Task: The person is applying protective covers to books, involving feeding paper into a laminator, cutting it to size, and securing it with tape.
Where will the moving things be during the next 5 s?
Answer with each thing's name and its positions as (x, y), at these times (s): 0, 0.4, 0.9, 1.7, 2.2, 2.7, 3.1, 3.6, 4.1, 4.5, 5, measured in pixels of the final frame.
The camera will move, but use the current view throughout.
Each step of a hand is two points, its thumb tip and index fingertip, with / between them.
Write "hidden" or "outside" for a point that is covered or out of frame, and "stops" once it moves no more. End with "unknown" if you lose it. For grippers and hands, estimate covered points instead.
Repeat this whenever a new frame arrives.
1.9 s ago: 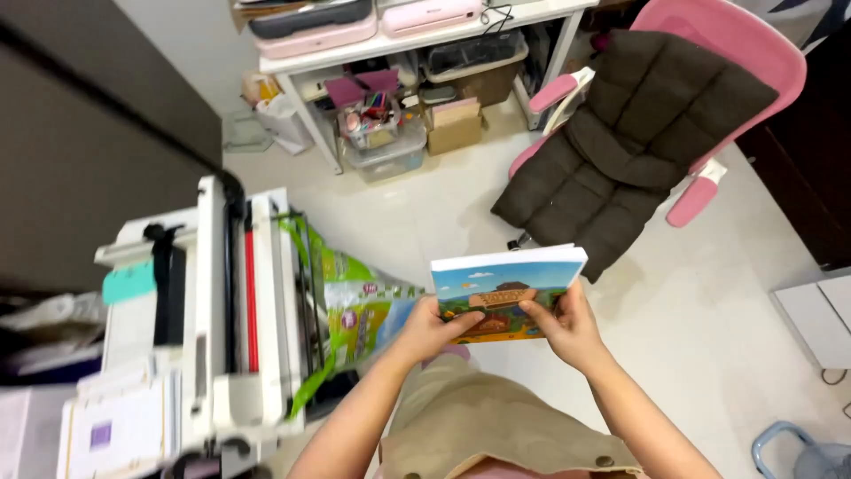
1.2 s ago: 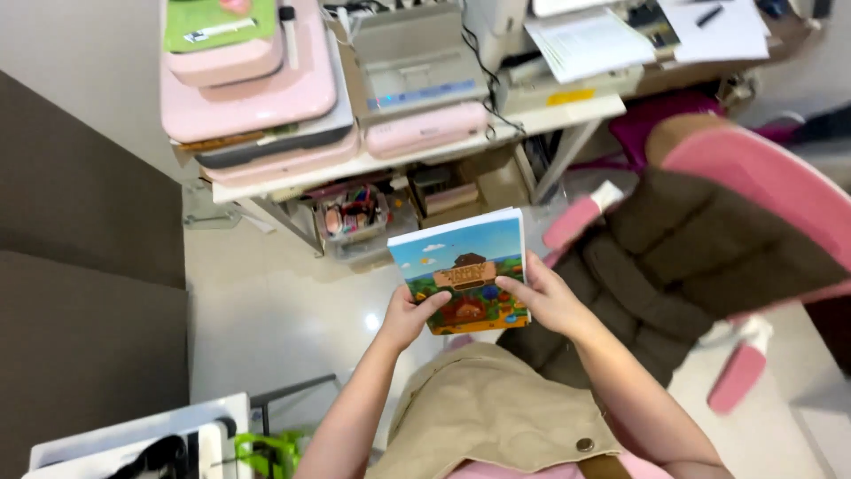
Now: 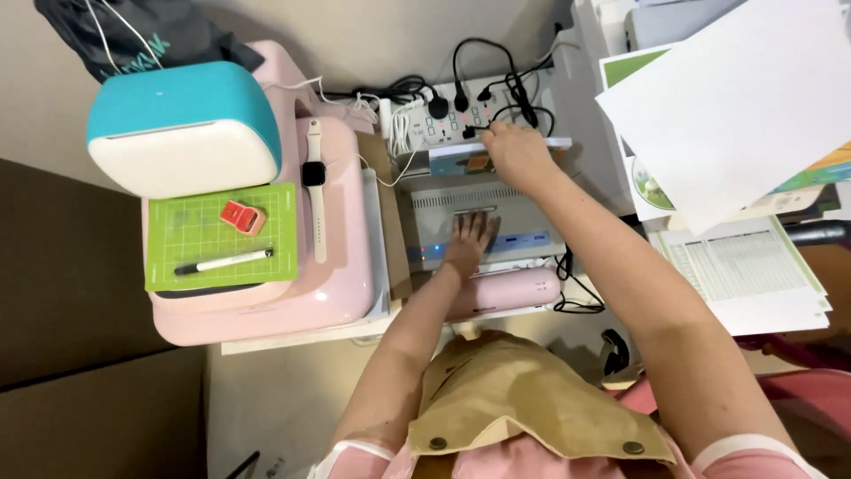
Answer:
left hand: (478, 267)/(494, 218) (483, 263)/(499, 207) (485, 264)/(492, 234) (488, 260)/(494, 236) (487, 252)/(493, 235) (489, 224)/(480, 197) (469, 185)/(468, 146) (464, 177)/(465, 148) (457, 179)/(459, 142) (456, 172)/(459, 137) (453, 194)/(454, 156)
right hand: (497, 149)/(492, 145) (502, 136)/(492, 134) (502, 137)/(495, 133) (482, 155)/(476, 153) (480, 157)/(472, 151) (479, 179)/(474, 137) (494, 175)/(495, 137) (502, 161)/(496, 139) (508, 155)/(500, 133) (510, 150)/(496, 126) (517, 173)/(514, 138)

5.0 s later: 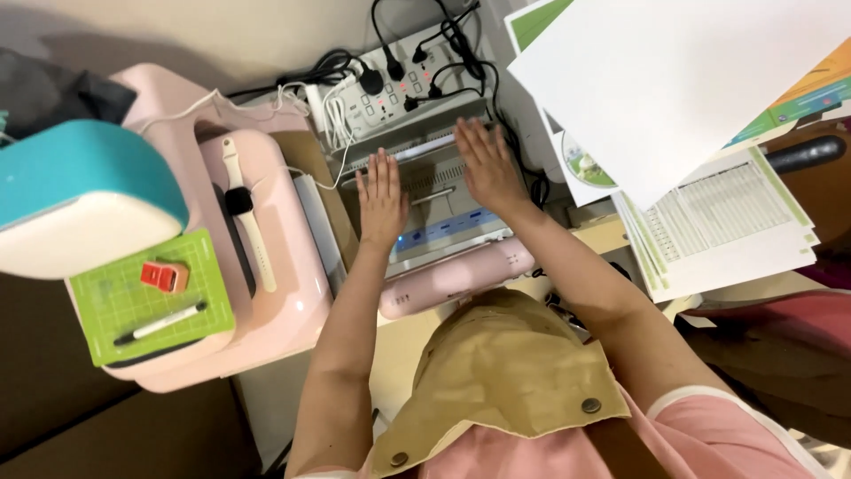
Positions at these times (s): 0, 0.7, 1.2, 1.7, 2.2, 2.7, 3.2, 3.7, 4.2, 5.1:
Stardew Valley booklet: (425, 148) (436, 163) stops
stack of printed sheets with green borders: (718, 226) (718, 226) (718, 226) (718, 226) (718, 226) (722, 248) (740, 261) (773, 307) (772, 301) (760, 287)
left hand: (404, 195)/(392, 156) (427, 366)/(426, 343) (435, 387)/(423, 381) (468, 415)/(463, 409) (519, 413)/(515, 394) (654, 244)/(607, 228) (711, 249)/(653, 223) (692, 292)/(648, 256) (670, 259)/(644, 239) (669, 248)/(630, 223)
right hand: (466, 162)/(451, 127) (479, 359)/(471, 325) (507, 388)/(510, 373) (570, 424)/(568, 413) (649, 406)/(644, 391) (823, 214)/(828, 214) (802, 246)/(798, 236) outside/(835, 258) (846, 284)/(838, 241) (841, 280)/(830, 232)

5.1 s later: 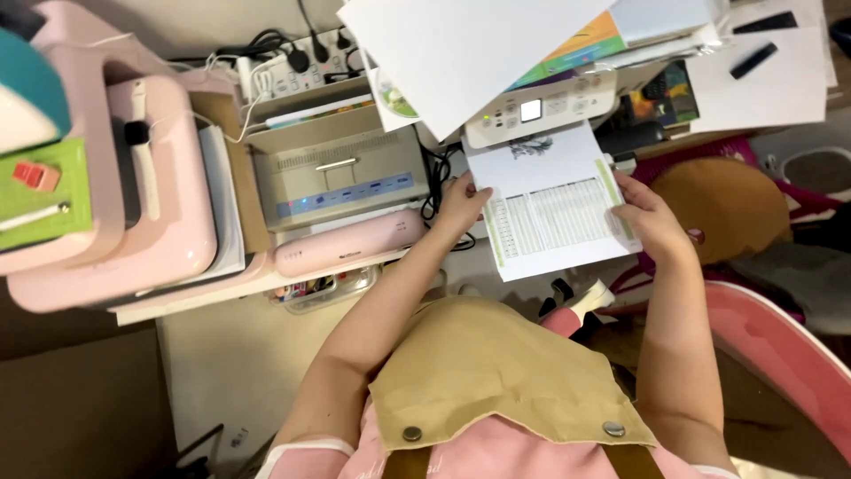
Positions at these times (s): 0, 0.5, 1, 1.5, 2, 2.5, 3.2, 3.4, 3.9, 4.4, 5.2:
pink office chair with dark cushion: (751, 379) (751, 379) (751, 379) (751, 379) (672, 437) (628, 308) (628, 308) (628, 308) hidden hidden hidden
left hand: (491, 189)/(471, 173) (485, 193)/(479, 169) (487, 199)/(464, 181) (470, 228)/(460, 219) (433, 327)/(435, 324) (451, 434)/(454, 428) outside outside outside outside outside
right hand: (611, 213)/(609, 175) (615, 210)/(613, 177) (611, 199)/(604, 174) (670, 216)/(621, 210) (522, 384)/(514, 380) outside outside outside outside outside outside

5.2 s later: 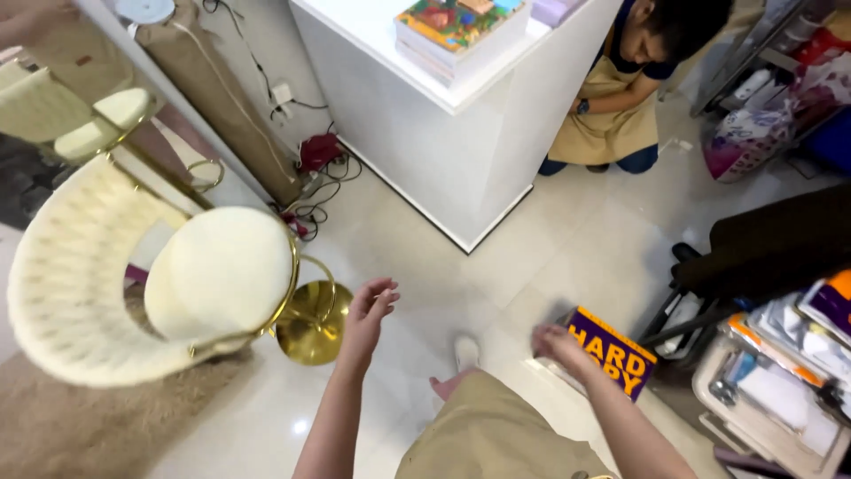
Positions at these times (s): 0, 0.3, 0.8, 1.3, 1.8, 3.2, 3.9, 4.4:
left hand: (388, 292)/(390, 281) (421, 184)/(423, 176) (402, 104)/(406, 96) (394, 15)/(404, 14) outside outside outside outside
right hand: (536, 332)/(532, 330) (611, 82)/(609, 85) outside outside outside (496, 12)/(503, 6) outside (502, 30)/(510, 12)

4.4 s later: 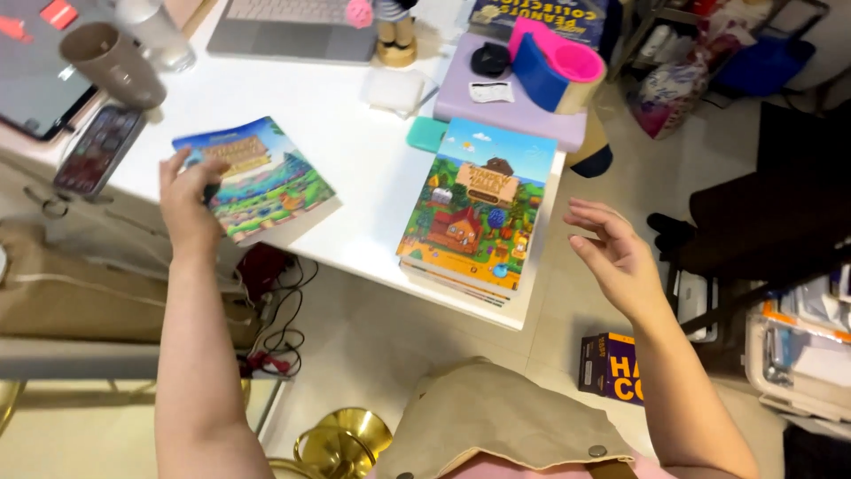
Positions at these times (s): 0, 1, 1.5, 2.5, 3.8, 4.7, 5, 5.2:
book cover sheet with white back: (255, 177) (282, 130) (251, 155) (242, 146) (243, 135) stops
orange-handled scissors: hidden outside outside (256, 128) stops
pink and blue tape dispenser: (556, 67) (556, 67) (556, 67) (556, 67) (322, 116) (280, 173) stops
small white printed label: (491, 93) (491, 93) (491, 93) (491, 93) hidden (471, 84) (423, 120) (380, 94)
left hand: (206, 168)/(209, 166) (256, 181)/(193, 179) (205, 209)/(160, 206) (238, 202)/(177, 205) (378, 128)/(347, 119) (349, 159)/(326, 126) (427, 115)/(418, 104) (373, 91)/(379, 83)
right hand: (576, 240)/(574, 210) (575, 8)/outside outside (323, 135)/(305, 123) (468, 103)/(458, 96) (494, 76)/(487, 82) (457, 113)/(442, 107) (497, 73)/(488, 53)

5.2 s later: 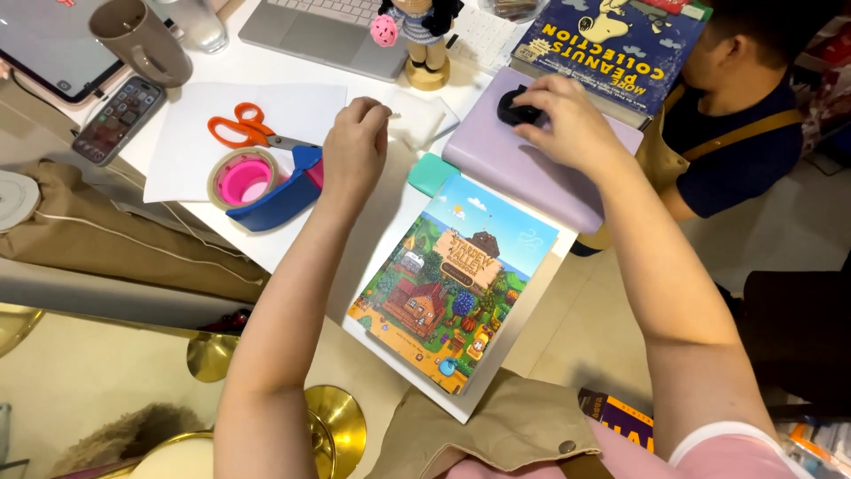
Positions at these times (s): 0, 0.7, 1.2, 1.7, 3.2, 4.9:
small white printed label: (390, 122) (408, 114) (409, 125) (410, 125) (410, 125) hidden
small round black cutter: (519, 108) (443, 94) (413, 101) (413, 101) (413, 101) hidden
left hand: (378, 123)/(385, 115) (415, 140)/(421, 116) (428, 141)/(391, 95) (428, 143)/(389, 75) (401, 164)/(383, 119) unknown
right hand: (517, 130)/(514, 103) (436, 113)/(443, 88) (418, 125)/(429, 75) (625, 130)/(661, 107) (635, 171)/(647, 160) outside

